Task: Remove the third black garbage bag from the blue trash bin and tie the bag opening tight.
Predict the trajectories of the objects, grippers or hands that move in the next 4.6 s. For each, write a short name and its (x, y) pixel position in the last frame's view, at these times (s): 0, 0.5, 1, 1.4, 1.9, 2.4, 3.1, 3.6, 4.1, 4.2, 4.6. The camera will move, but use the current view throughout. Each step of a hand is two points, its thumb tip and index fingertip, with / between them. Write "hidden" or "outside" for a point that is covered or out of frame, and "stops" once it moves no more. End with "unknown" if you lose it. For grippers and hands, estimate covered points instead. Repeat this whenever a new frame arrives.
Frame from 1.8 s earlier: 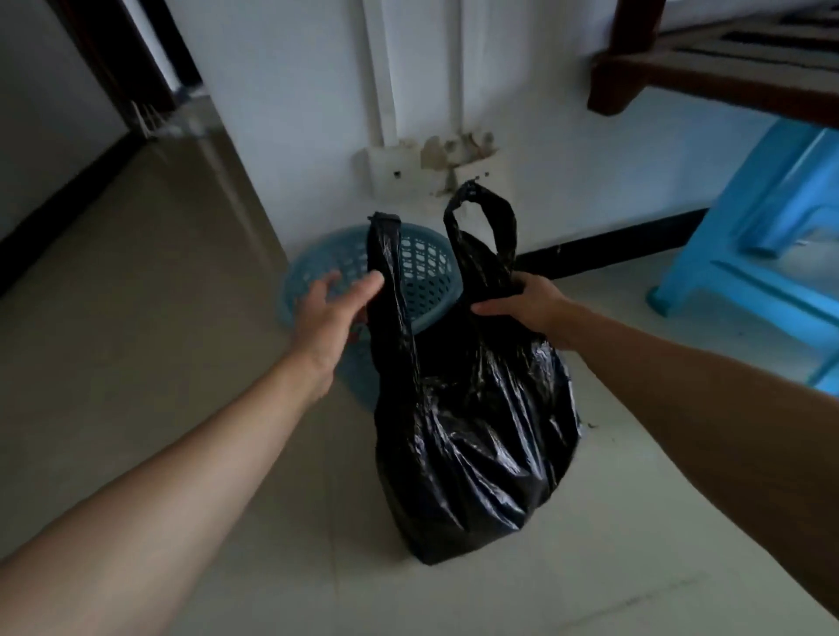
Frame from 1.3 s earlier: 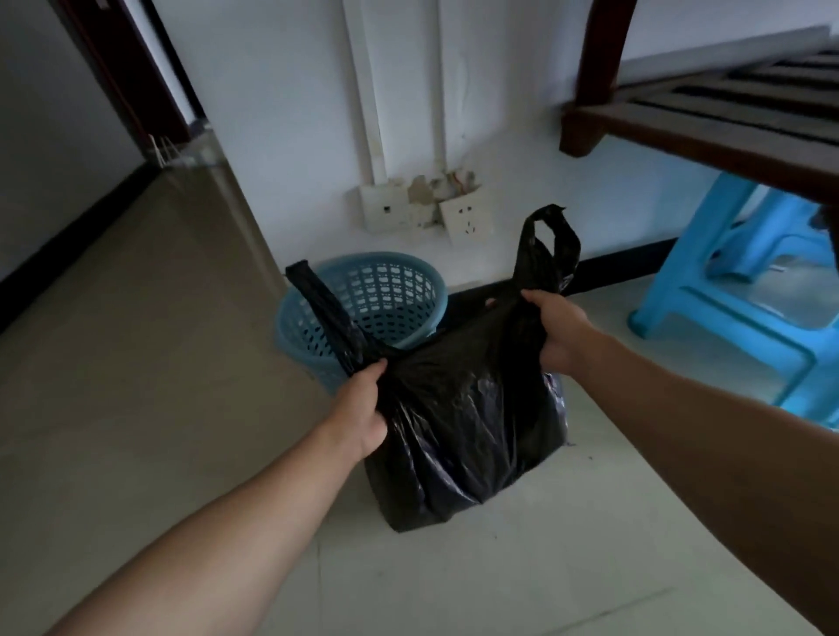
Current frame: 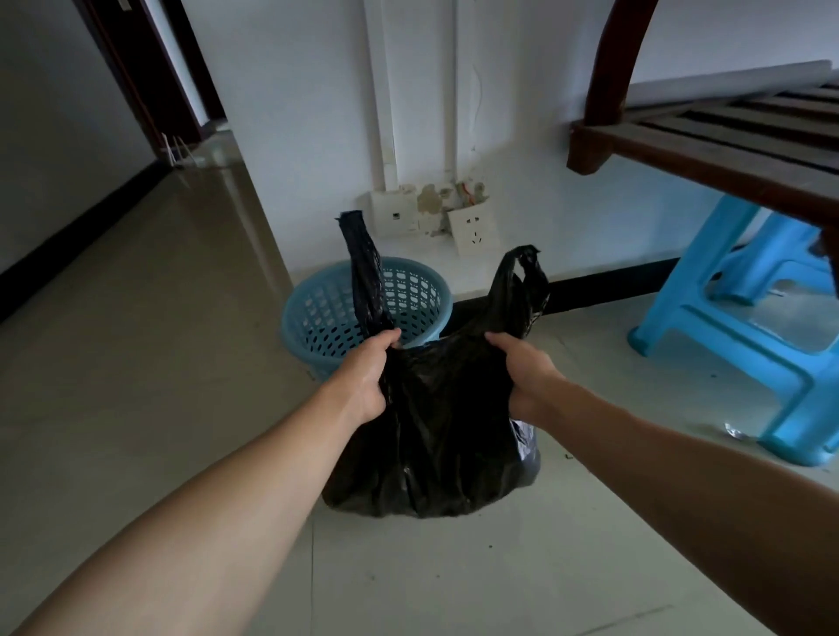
black garbage bag: (439, 426) (461, 429) (461, 453) (464, 461) (474, 444) (479, 442) (473, 454) (479, 466) (468, 451) (467, 452) (470, 458)
left hand: (410, 331)/(419, 343) (399, 343)/(417, 349) (437, 373)/(420, 395) (468, 393)/(444, 395) (434, 369)/(443, 371) (448, 357)/(445, 379) (457, 401)/(455, 407) (477, 390)/(473, 393) (418, 362)/(416, 355) (420, 364)/(422, 357) (408, 389)/(407, 394)
right hand: (480, 340)/(471, 350) (495, 316)/(507, 327) (493, 356)/(497, 366) (470, 319)/(489, 356) (477, 326)/(487, 348) (519, 340)/(495, 322) (515, 358)/(531, 368) (522, 382)/(544, 385) (569, 379)/(582, 406) (530, 382)/(550, 378) (531, 356)/(539, 369)

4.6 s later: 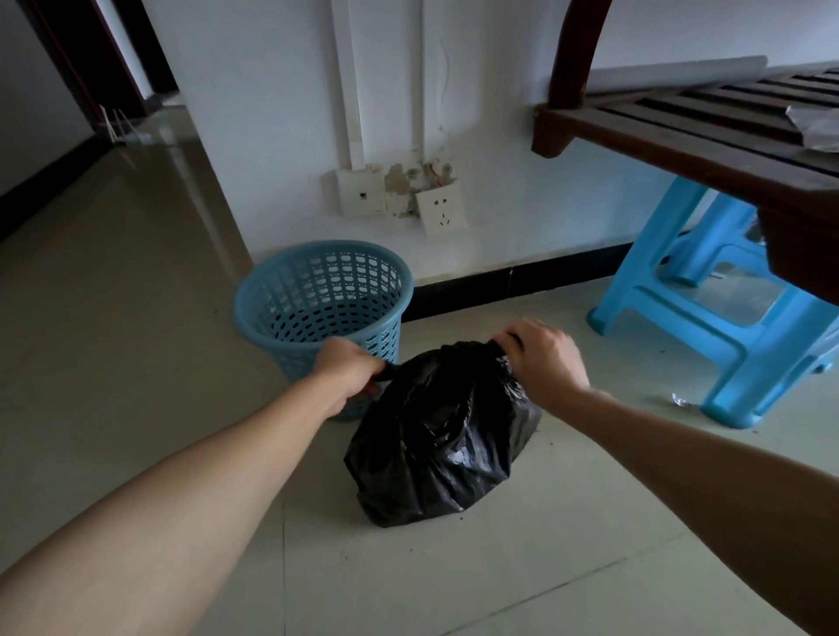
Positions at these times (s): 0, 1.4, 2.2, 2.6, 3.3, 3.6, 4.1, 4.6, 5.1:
black garbage bag: (442, 433) (431, 477) (419, 437) (432, 506) (425, 518) (409, 514) (399, 497) (385, 491) (383, 482)
left hand: (380, 368)/(379, 373) (401, 475)/(381, 434) (382, 415)/(375, 421) (379, 383)/(382, 376) (377, 417)/(383, 413) (395, 370)/(394, 382) (401, 442)/(405, 435) (386, 432)/(391, 428) (384, 423)/(387, 421)
right hand: (500, 332)/(507, 345) (508, 317)/(493, 343) (425, 378)/(423, 391) (437, 409)/(439, 410) (416, 431)/(416, 436) (443, 414)/(438, 424) (438, 391)/(439, 417) (421, 395)/(420, 421) (423, 411)/(425, 431)

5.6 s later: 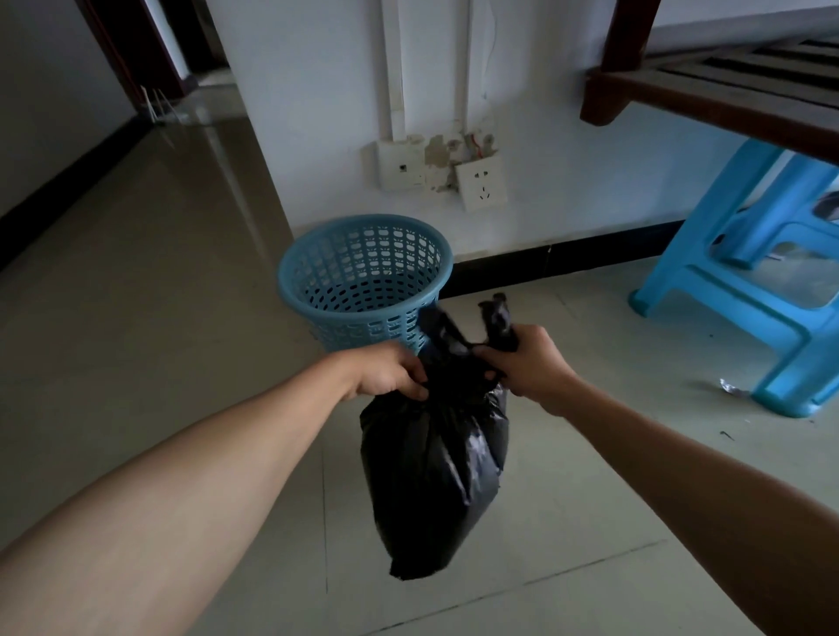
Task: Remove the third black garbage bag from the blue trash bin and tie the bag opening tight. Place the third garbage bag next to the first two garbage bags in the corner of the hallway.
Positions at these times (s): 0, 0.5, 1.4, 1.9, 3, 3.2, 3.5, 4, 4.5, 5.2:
black garbage bag: (435, 452) (431, 425) (464, 495) (464, 495) (466, 485) (462, 485) (451, 471) (444, 463) (416, 316) hidden
left hand: (425, 401)/(429, 392) (432, 389)/(431, 383) (485, 400)/(479, 388) (463, 403)/(465, 412) (451, 393)/(452, 406) (442, 397)/(449, 398) (418, 408)/(420, 408) (382, 399)/(391, 399) (192, 447)/(210, 459) unknown
right hand: (478, 351)/(489, 358) (495, 355)/(495, 350) (514, 379)/(508, 396) (524, 396)/(510, 405) (513, 386)/(504, 395) (519, 383)/(511, 391) (552, 379)/(545, 385) (499, 365)/(499, 368) (455, 275)/(435, 278) unknown

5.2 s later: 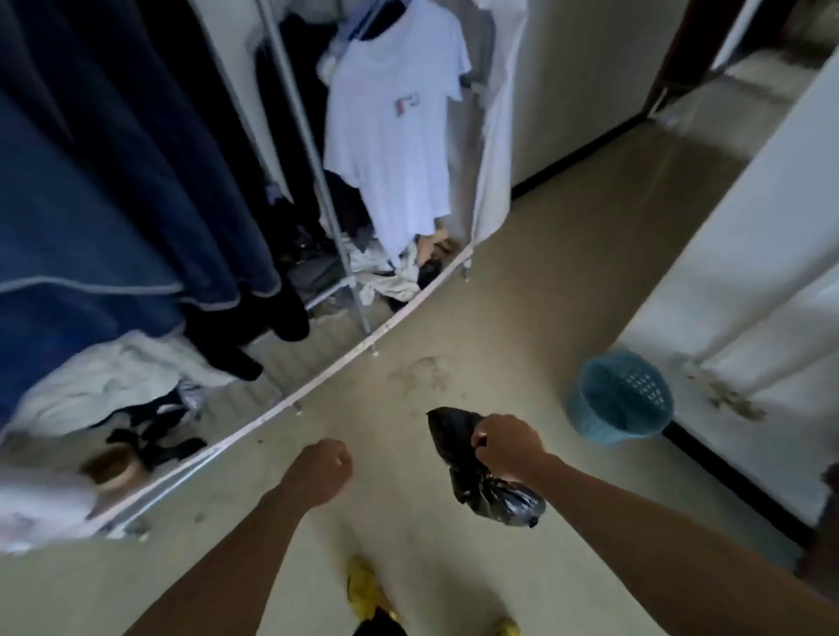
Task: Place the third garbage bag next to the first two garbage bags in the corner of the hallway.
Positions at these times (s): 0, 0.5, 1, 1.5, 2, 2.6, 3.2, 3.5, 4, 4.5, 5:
black garbage bag: (480, 475) outside outside outside outside outside outside outside outside outside outside
left hand: (346, 470)/(350, 475) outside outside outside outside outside outside outside outside outside outside
right hand: (486, 447)/(470, 446) outside outside outside outside outside outside outside outside outside outside

